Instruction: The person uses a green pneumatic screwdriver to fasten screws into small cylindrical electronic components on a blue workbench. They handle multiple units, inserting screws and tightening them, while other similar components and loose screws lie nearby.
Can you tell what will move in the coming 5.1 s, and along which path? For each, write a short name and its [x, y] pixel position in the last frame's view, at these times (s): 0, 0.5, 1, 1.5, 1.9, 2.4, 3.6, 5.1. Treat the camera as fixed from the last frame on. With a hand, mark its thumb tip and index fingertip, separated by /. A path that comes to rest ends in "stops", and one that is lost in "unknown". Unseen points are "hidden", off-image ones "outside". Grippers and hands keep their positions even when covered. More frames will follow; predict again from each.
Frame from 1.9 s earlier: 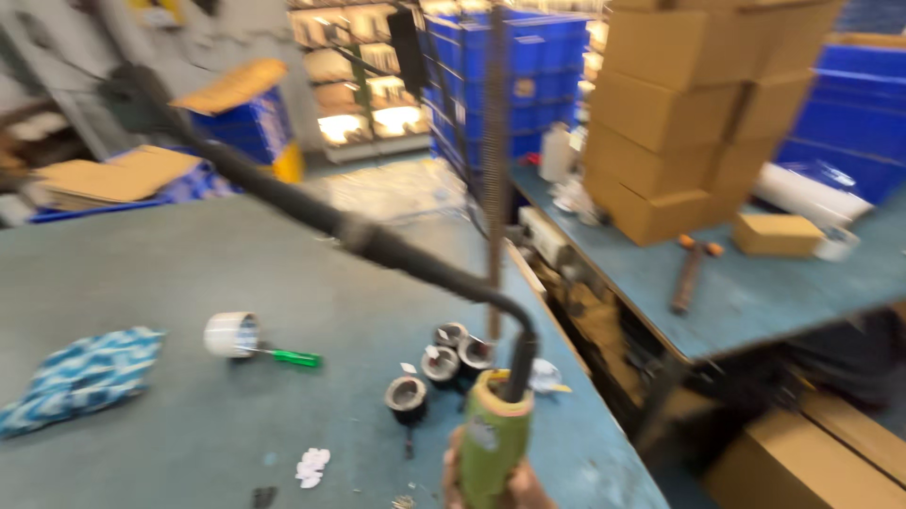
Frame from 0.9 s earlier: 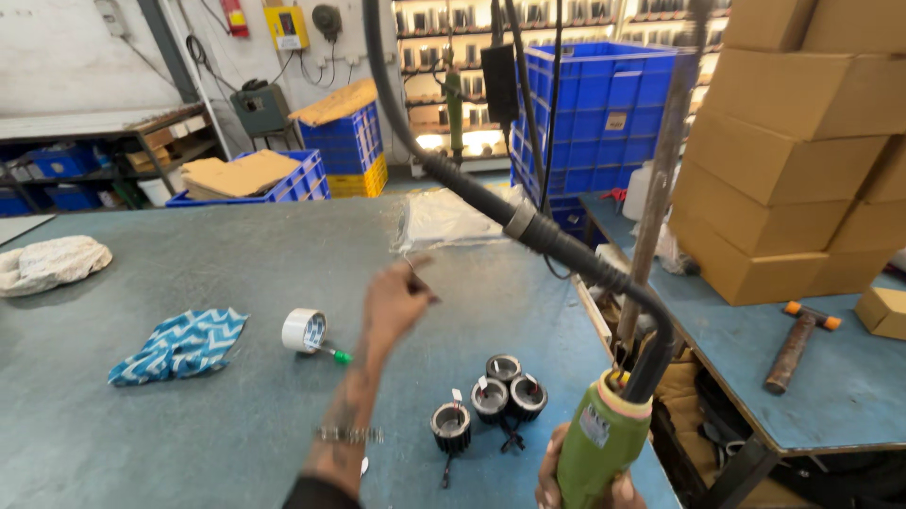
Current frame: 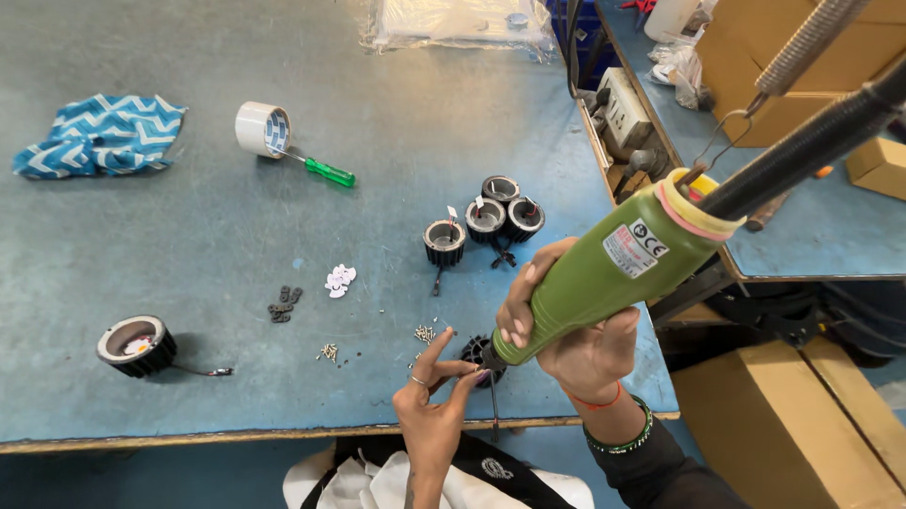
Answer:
green power screwdriver: [609, 271] [609, 271] [591, 279] [589, 284] [578, 283] [589, 276] [652, 254] [810, 230]
black finned cylindrical housing with LED: [481, 359] [480, 361] [480, 364] [482, 366] [484, 365] [493, 364] [514, 359] [560, 344]
left hand: [476, 375]/[448, 330] [485, 380]/[446, 331] [485, 385]/[465, 339] [488, 392]/[479, 347] [492, 387]/[471, 342] [500, 386]/[480, 340] [525, 381]/[508, 347] [556, 359]/[553, 335]
right hand: [646, 320]/[541, 280] [643, 319]/[544, 279] [615, 323]/[539, 276] [607, 330]/[536, 283] [599, 328]/[529, 286] [615, 322]/[531, 286] [714, 285]/[591, 268] outside/[899, 205]

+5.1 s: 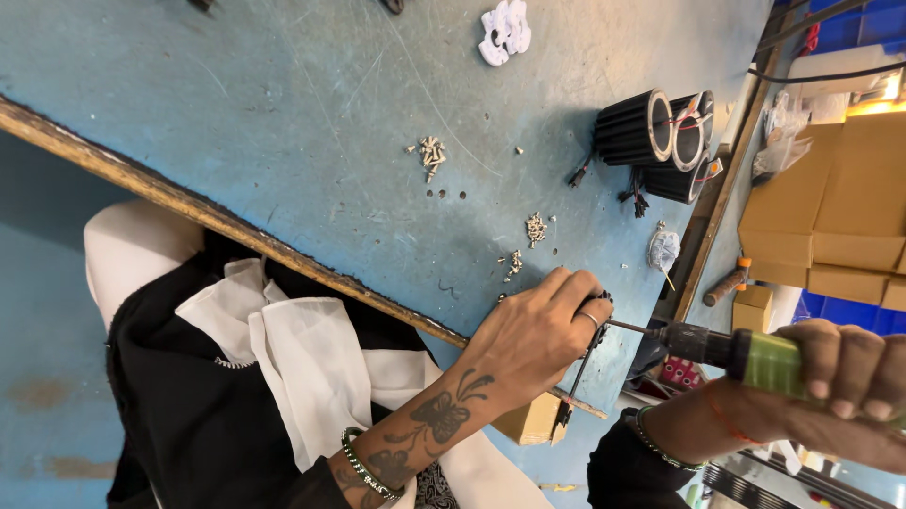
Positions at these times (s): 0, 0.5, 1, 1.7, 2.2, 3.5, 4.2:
green power screwdriver: [800, 370] [871, 398] [893, 404] [859, 384] [851, 386] outside outside
black finned cylindrical housing with LED: [592, 317] [581, 289] [591, 293] [579, 286] [579, 286] [527, 270] [518, 275]
left hand: [572, 324]/[593, 304] [599, 331]/[610, 319] [616, 341]/[612, 339] [592, 333]/[609, 318] [591, 334]/[612, 315] [528, 309]/[556, 255] [519, 311]/[553, 254]
right hand: outside/[881, 414] outside outside outside outside [846, 429]/[770, 329] [856, 410]/[770, 316]

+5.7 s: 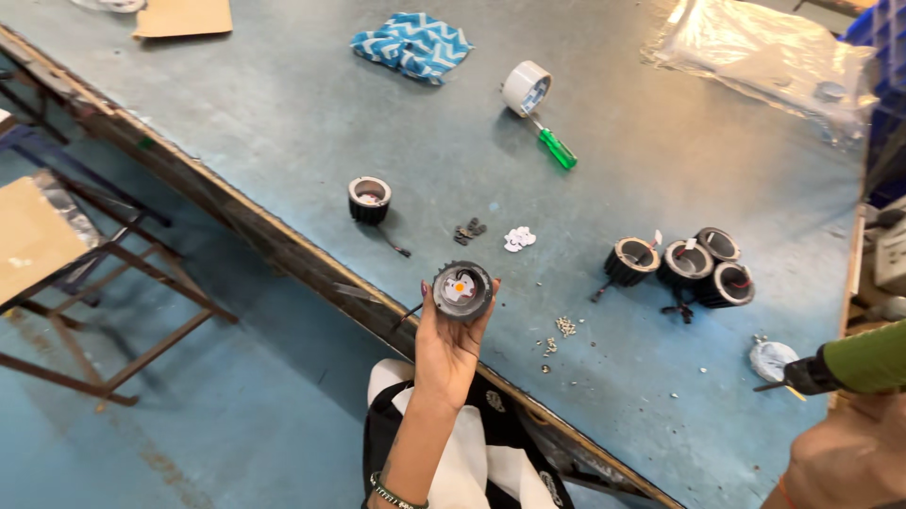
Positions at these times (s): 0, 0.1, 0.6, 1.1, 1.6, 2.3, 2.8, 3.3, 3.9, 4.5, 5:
green power screwdriver: [866, 362] [854, 354] [834, 305] outside stops
black finned cylindrical housing with LED: [462, 290] [451, 289] [295, 182] [324, 182] stops
black finned cylindrical housing with wires: [631, 262] [631, 262] [631, 262] [631, 262] [628, 259] [666, 286] [694, 388] [616, 443] [591, 454] [594, 427] [608, 397]
left hand: [421, 285]/[464, 272] [412, 285]/[454, 272] [274, 150]/[285, 174] [307, 143]/[288, 190] [301, 238]/[293, 227] [546, 406]/[556, 362] [557, 390]/[567, 331] [552, 449]/[560, 430] [521, 455]/[524, 444] [572, 482]/[584, 389] [580, 431]/[587, 370]
right hand: [887, 422]/[858, 376] [868, 413]/[850, 374] [821, 387]/[836, 370] [747, 386]/[770, 373] [616, 282]/[637, 262] [658, 308]/[660, 300] [682, 432]/[691, 418] [613, 493]/[619, 474] [604, 504]/[598, 483] [610, 473]/[589, 452] [599, 413]/[603, 396]

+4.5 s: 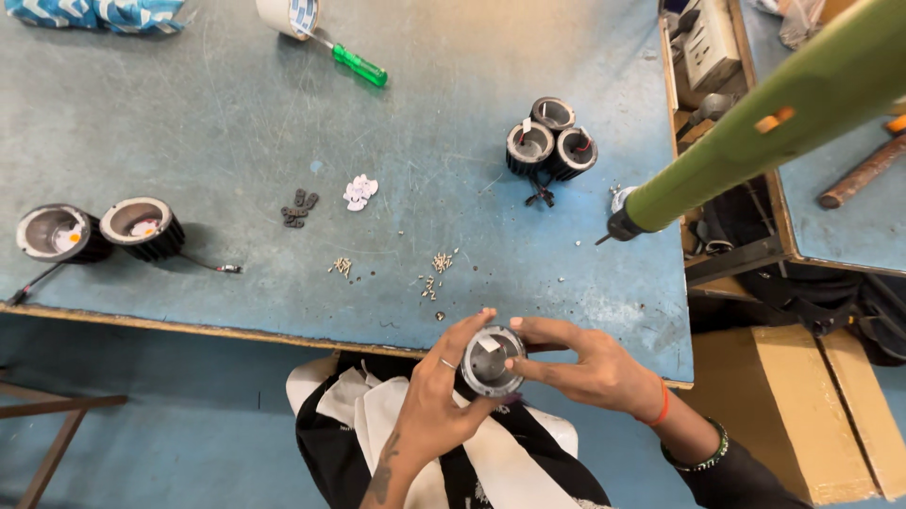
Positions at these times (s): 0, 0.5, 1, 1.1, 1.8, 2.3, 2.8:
black finned cylindrical housing with wires: [493, 362] [499, 317] [501, 315] [500, 316] [499, 312] [494, 310] [491, 312]
left hand: [508, 393]/[485, 311] [504, 338]/[487, 285] [498, 338]/[490, 282] [499, 336]/[489, 281] [489, 324]/[486, 300] [473, 311]/[477, 301] [470, 309]/[474, 299]
right hand: [536, 367]/[511, 362] [511, 318]/[508, 302] [510, 305]/[505, 296] [510, 305]/[505, 296] [500, 309]/[492, 301] [495, 310]/[486, 302] [481, 312]/[474, 307]

